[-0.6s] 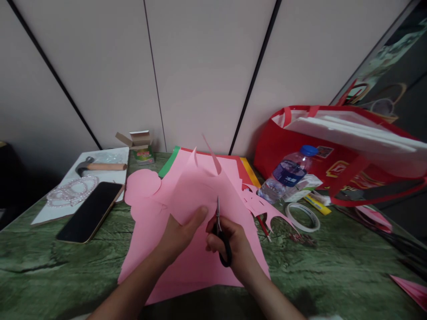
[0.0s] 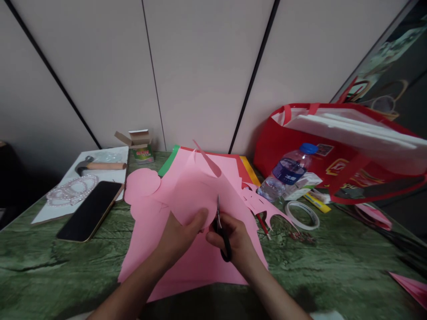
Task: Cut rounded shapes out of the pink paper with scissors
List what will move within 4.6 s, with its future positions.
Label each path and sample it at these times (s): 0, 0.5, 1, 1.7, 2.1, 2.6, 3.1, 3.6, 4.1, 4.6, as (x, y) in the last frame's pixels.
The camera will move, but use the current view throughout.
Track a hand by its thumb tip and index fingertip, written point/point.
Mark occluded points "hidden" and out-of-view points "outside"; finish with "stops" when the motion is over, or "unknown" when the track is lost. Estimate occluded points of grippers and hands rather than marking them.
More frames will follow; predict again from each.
left hand: (205, 209)/(202, 219) (205, 209)/(201, 216) (206, 212)/(206, 205) (205, 211)/(203, 218) (206, 214)/(205, 219) (207, 214)/(206, 220) (207, 215)/(203, 220) (205, 213)/(200, 207) (201, 211)/(199, 213) (209, 216)/(207, 218)

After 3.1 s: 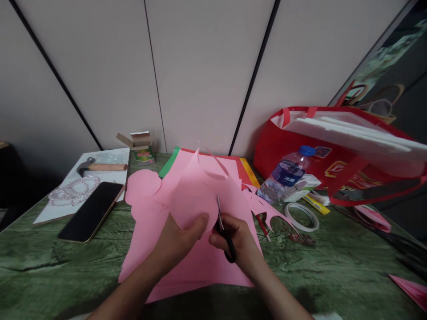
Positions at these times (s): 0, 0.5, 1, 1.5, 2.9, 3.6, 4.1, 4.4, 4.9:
left hand: (207, 215)/(203, 220) (205, 213)/(201, 208) (201, 211)/(199, 213) (210, 216)/(207, 219) (210, 218)/(206, 212) (204, 212)/(201, 217) (210, 215)/(204, 230) (211, 217)/(209, 223) (212, 218)/(210, 223)

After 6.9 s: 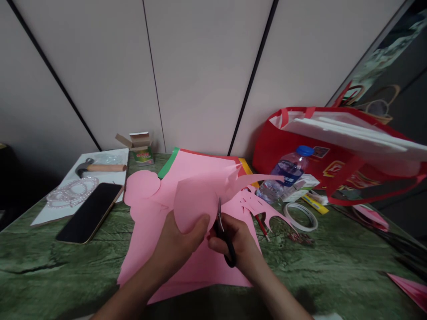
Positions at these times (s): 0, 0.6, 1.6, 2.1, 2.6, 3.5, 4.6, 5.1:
left hand: (207, 218)/(204, 230) (209, 221)/(211, 232) (208, 219)/(206, 212) (207, 218)/(203, 220) (205, 216)/(204, 223) (212, 220)/(212, 213) (210, 219)/(213, 213) (208, 216)/(209, 217)

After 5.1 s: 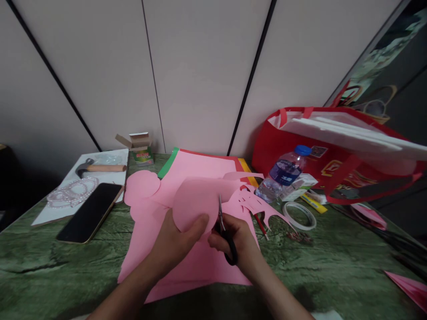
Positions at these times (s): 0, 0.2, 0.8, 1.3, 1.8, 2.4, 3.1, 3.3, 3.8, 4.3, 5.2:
left hand: (207, 215)/(208, 216) (205, 215)/(206, 218) (207, 210)/(202, 231) (209, 215)/(207, 211) (209, 215)/(207, 210) (204, 212)/(202, 215) (201, 209)/(196, 219) (202, 211)/(200, 213) stops

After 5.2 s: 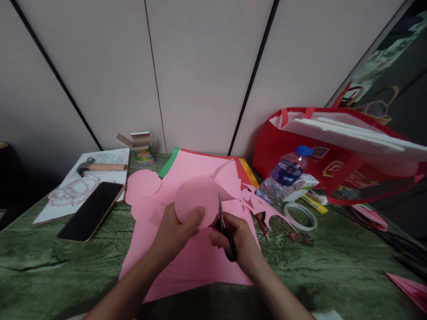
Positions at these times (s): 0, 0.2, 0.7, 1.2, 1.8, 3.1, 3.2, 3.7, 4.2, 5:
left hand: (202, 208)/(201, 210) (201, 207)/(200, 210) (201, 206)/(200, 210) (198, 202)/(191, 215) (208, 211)/(204, 221) (210, 213)/(206, 204) (210, 212)/(206, 205) (207, 211)/(206, 217) (205, 212)/(204, 205) (208, 213)/(204, 204)

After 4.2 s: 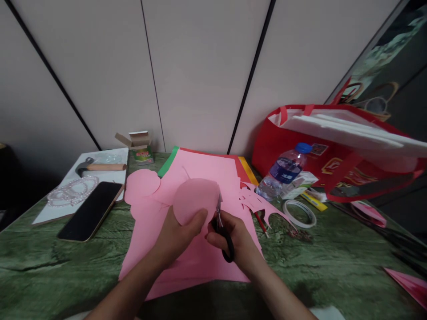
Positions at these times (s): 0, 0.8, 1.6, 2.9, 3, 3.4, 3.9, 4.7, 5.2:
left hand: (204, 210)/(202, 204) (207, 212)/(203, 203) (205, 212)/(202, 203) (199, 209)/(200, 209) (200, 209)/(199, 208) (198, 204)/(199, 207) (207, 210)/(201, 215) (208, 212)/(204, 208) (206, 212)/(200, 204)

